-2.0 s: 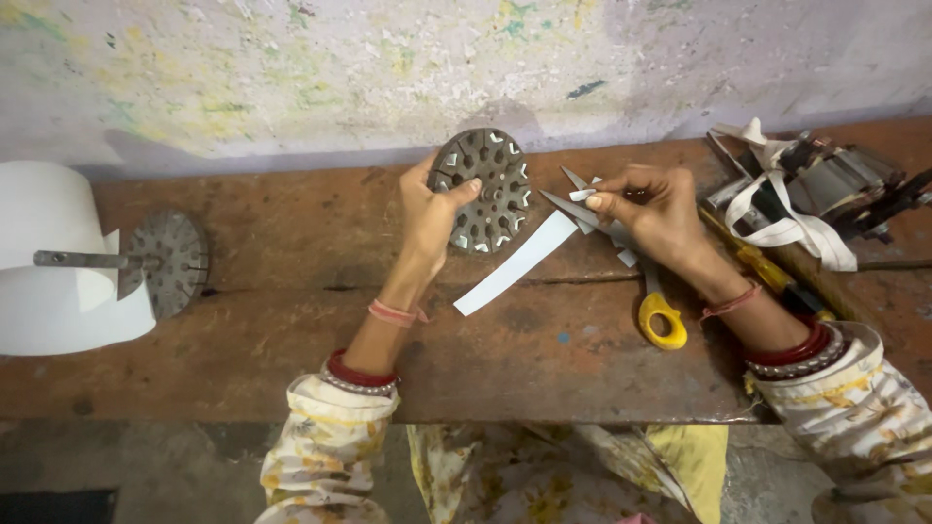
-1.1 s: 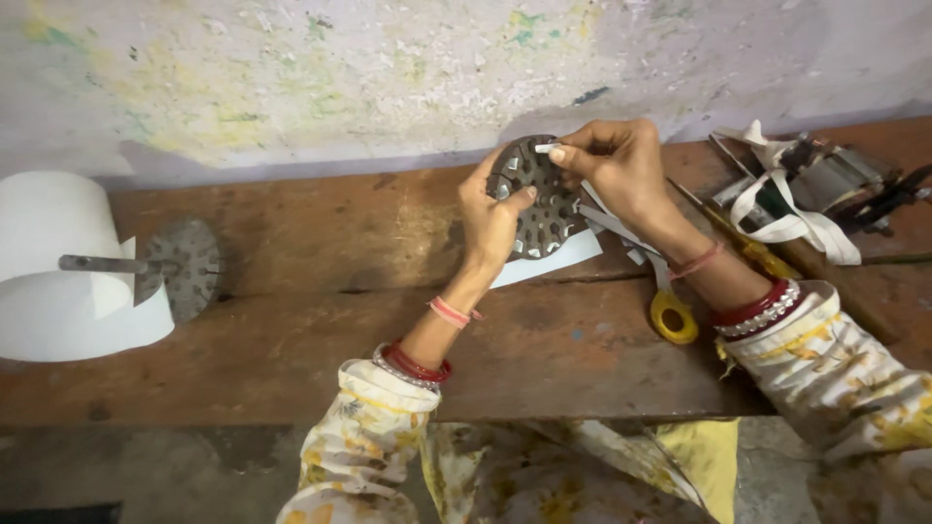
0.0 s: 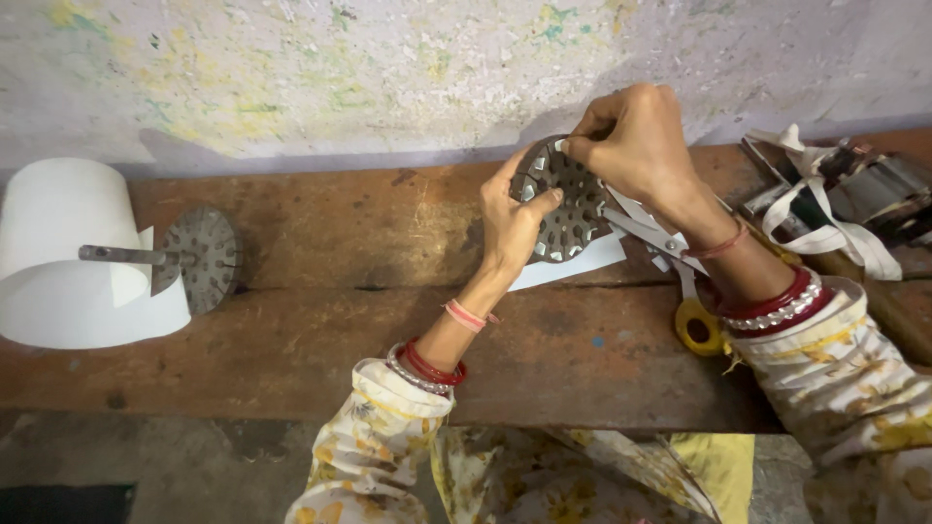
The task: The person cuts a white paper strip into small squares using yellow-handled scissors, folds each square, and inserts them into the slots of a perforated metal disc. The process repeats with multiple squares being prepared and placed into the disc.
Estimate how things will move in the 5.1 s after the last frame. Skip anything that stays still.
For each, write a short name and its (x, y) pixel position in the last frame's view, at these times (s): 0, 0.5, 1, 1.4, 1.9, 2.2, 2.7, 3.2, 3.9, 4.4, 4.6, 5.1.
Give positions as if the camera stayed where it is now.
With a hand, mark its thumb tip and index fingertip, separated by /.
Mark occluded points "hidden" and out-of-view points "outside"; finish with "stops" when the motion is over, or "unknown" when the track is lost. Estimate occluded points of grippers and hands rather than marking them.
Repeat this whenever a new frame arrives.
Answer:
small folded white paper square: (562, 146) (549, 160) (551, 159) (549, 161) (546, 163) (544, 166) (542, 171) (555, 155) (542, 160) (547, 165) stops
left hand: (558, 195)/(551, 144) (536, 168)/(536, 152) (548, 179)/(539, 140) (544, 179)/(535, 154) (537, 178)/(537, 167) (538, 177)/(539, 167) (533, 175)/(507, 146) (513, 170)/(482, 117) (513, 167)/(530, 152) (515, 167)/(530, 151) (515, 169)/(528, 153) (511, 174)/(529, 159)
right hand: (576, 140)/(578, 133) (563, 156)/(568, 157) (562, 168)/(560, 151) (559, 167)/(561, 155) (561, 182)/(556, 158) (560, 169)/(555, 157) (559, 168)/(555, 162) (573, 155)/(576, 155) (560, 157)/(561, 162) (561, 179)/(562, 153) (558, 180)/(558, 154) (554, 172)/(549, 163)

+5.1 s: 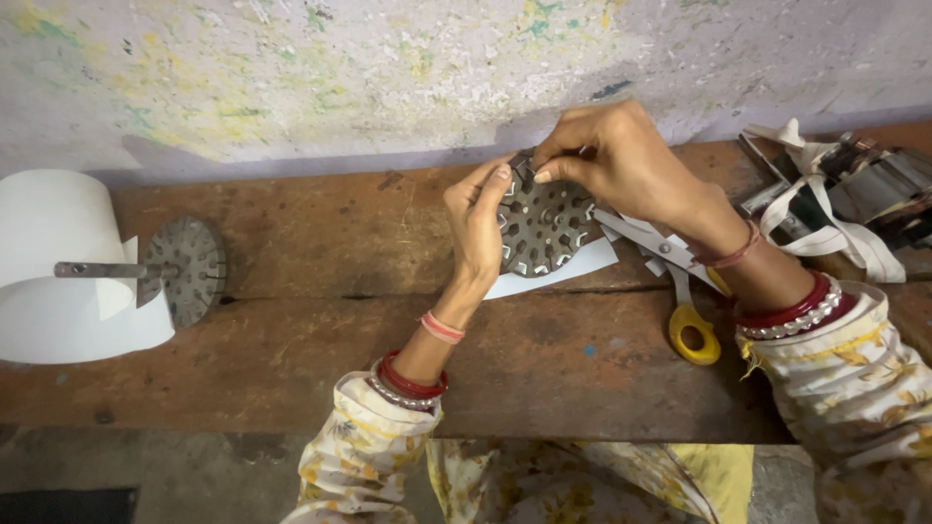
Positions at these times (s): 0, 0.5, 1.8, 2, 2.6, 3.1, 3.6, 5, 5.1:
right hand: (547, 170)/(542, 161) (552, 170)/(548, 152) (545, 161)/(543, 156) (562, 156)/(560, 166) (550, 168)/(559, 156) stops

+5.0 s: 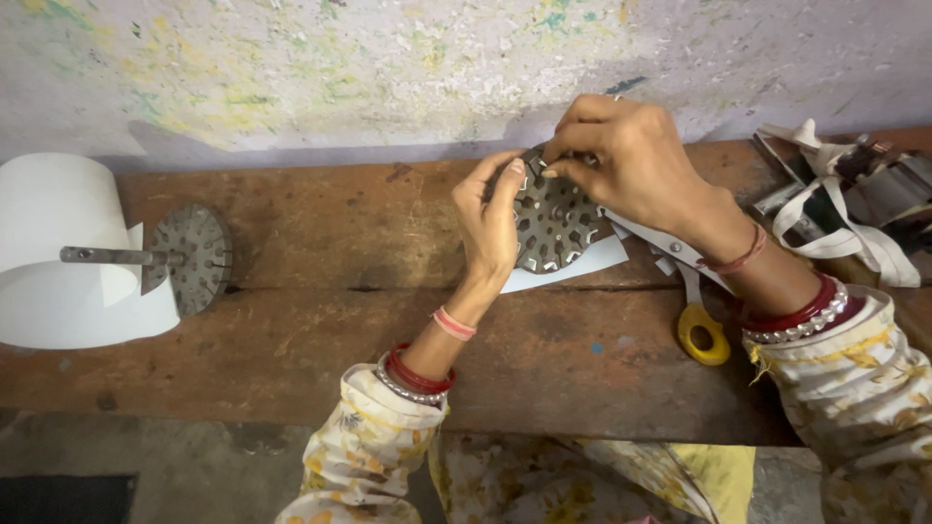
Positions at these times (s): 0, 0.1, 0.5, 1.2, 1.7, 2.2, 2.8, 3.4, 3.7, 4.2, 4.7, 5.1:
perforated metal disc with white paper inserts: (553, 210) (554, 210) (551, 210) (552, 211) (553, 210) (553, 210) (551, 206) (562, 191) (547, 205) (542, 212) (470, 205) (474, 206)
white paper strip: (562, 271) (562, 271) (562, 271) (562, 271) (562, 271) (562, 271) (562, 271) (562, 271) (562, 271) (562, 271) (562, 271) (543, 270)
left hand: (517, 166)/(529, 154) (516, 167)/(528, 155) (516, 169)/(530, 158) (516, 169)/(528, 162) (514, 162)/(526, 160) (517, 166)/(530, 163) (482, 151)/(517, 151) (539, 170)/(530, 146) (535, 180)/(527, 150) (539, 176)/(528, 155) (463, 178)/(449, 130) (473, 155)/(444, 117)
right hand: (556, 165)/(554, 155) (557, 167)/(557, 156) (568, 144)/(556, 149) (551, 166)/(554, 154) (568, 139)/(558, 134) (549, 167)/(545, 143) (551, 187)/(560, 142) (582, 156)/(576, 121) (637, 165)/(624, 155) (618, 203)/(618, 189) (596, 241)/(604, 214) (601, 280)/(597, 236)

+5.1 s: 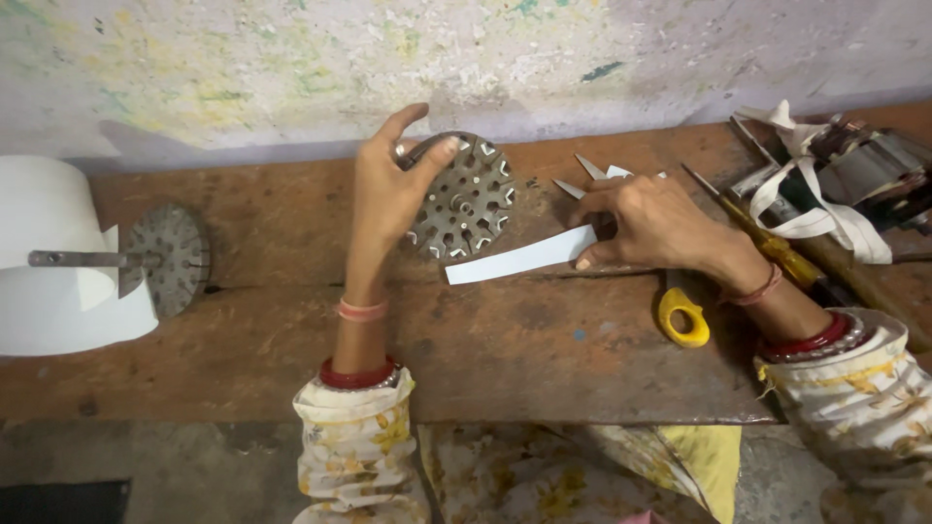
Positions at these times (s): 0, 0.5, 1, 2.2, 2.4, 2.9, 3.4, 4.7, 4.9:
white paper strip: (523, 259) (546, 245) (591, 195) (560, 230) (556, 232) (553, 235) (540, 223) (547, 231) (551, 226)
yellow-handled scissors: (652, 236) (652, 236) (652, 236) (655, 227) (656, 199) (634, 206) (618, 187) (673, 158) (670, 161)
left hand: (454, 146)/(424, 109) (418, 113)/(400, 89) (595, 200)/(590, 173) (571, 187)/(580, 183) (582, 186)/(581, 191) (578, 180)/(580, 180) (550, 160)/(551, 172) (553, 183)/(564, 180) (569, 181)/(573, 176)
right hand: (586, 268)/(582, 224) (594, 212)/(592, 205) (610, 166)/(603, 161) (625, 226)/(626, 192) (635, 197)/(635, 173) (613, 227)/(598, 194) (666, 231)/(650, 193) (712, 246)/(702, 175) (709, 247)/(704, 172)

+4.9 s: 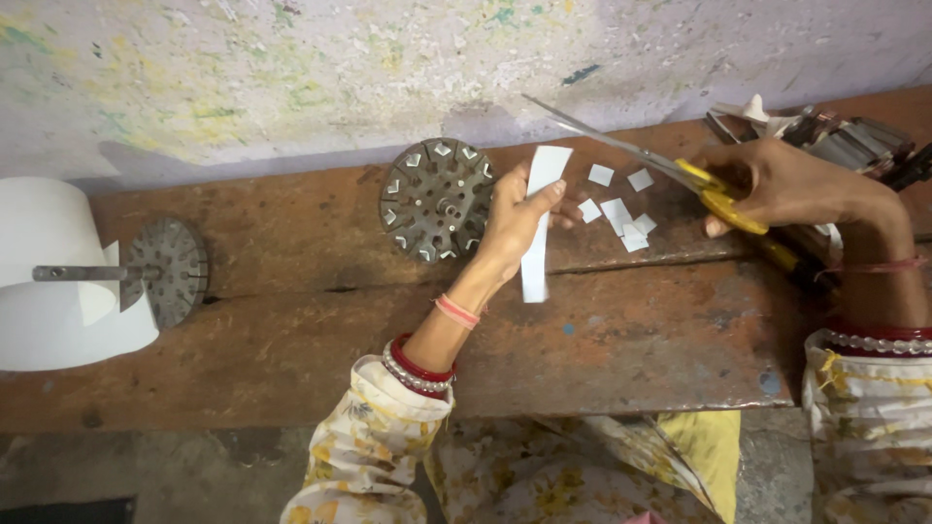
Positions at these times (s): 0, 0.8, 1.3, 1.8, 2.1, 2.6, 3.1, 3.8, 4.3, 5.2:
yellow-handled scissors: (654, 159) (643, 180) (630, 188) (628, 187) (628, 188) (633, 186) (631, 191) (622, 192) (624, 194) (590, 198)
left hand: (558, 183)/(562, 178) (534, 174)/(559, 182) (558, 179)/(576, 202) (556, 179)/(574, 200) (557, 178)/(571, 201) (558, 178)/(570, 203) (560, 184)/(572, 206) (570, 192)/(581, 194) (556, 191)/(572, 145) (546, 164)/(554, 170)
right hand: (699, 243)/(691, 169) (716, 243)/(687, 181) (693, 263)/(690, 219) (699, 249)/(703, 230) (699, 255)/(720, 233) (701, 255)/(723, 232) (693, 258)/(702, 228) (682, 251)/(687, 233) (686, 275)/(681, 240) (713, 212)/(601, 277)

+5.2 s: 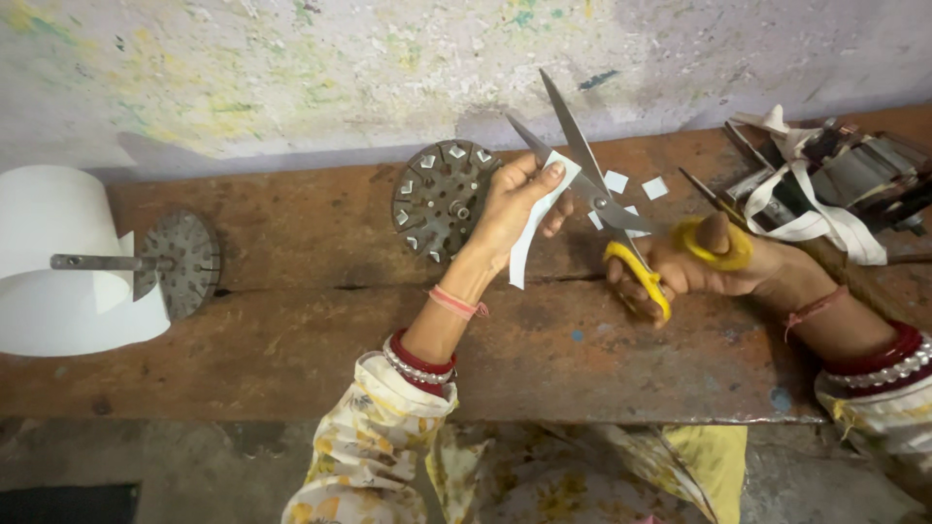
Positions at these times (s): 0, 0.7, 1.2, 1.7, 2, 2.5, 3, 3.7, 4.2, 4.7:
white paper strip: (533, 217) (532, 202) (534, 208) (540, 217) (537, 220) (534, 219) (533, 221) (545, 303) stops
yellow-handled scissors: (603, 204) (610, 209) (607, 214) (600, 216) (589, 220) (589, 225) (588, 229) (621, 177) (619, 189) (620, 188)
left hand: (558, 168)/(567, 174) (554, 164)/(565, 152) (561, 180)/(571, 185) (557, 180)/(564, 220) (550, 188)/(553, 224) (543, 196)/(547, 226) (542, 198)/(544, 224) (583, 232)/(528, 265) (526, 230)/(540, 214) (528, 238)/(539, 216)
right hand: (728, 223)/(610, 284) (743, 246)/(618, 287) (732, 256)/(628, 295) (700, 257)/(616, 293) (645, 248)/(653, 305) (676, 235)/(669, 296) (682, 238)/(650, 296) (666, 250)/(679, 193) (663, 253)/(681, 193) (670, 238)/(669, 179)

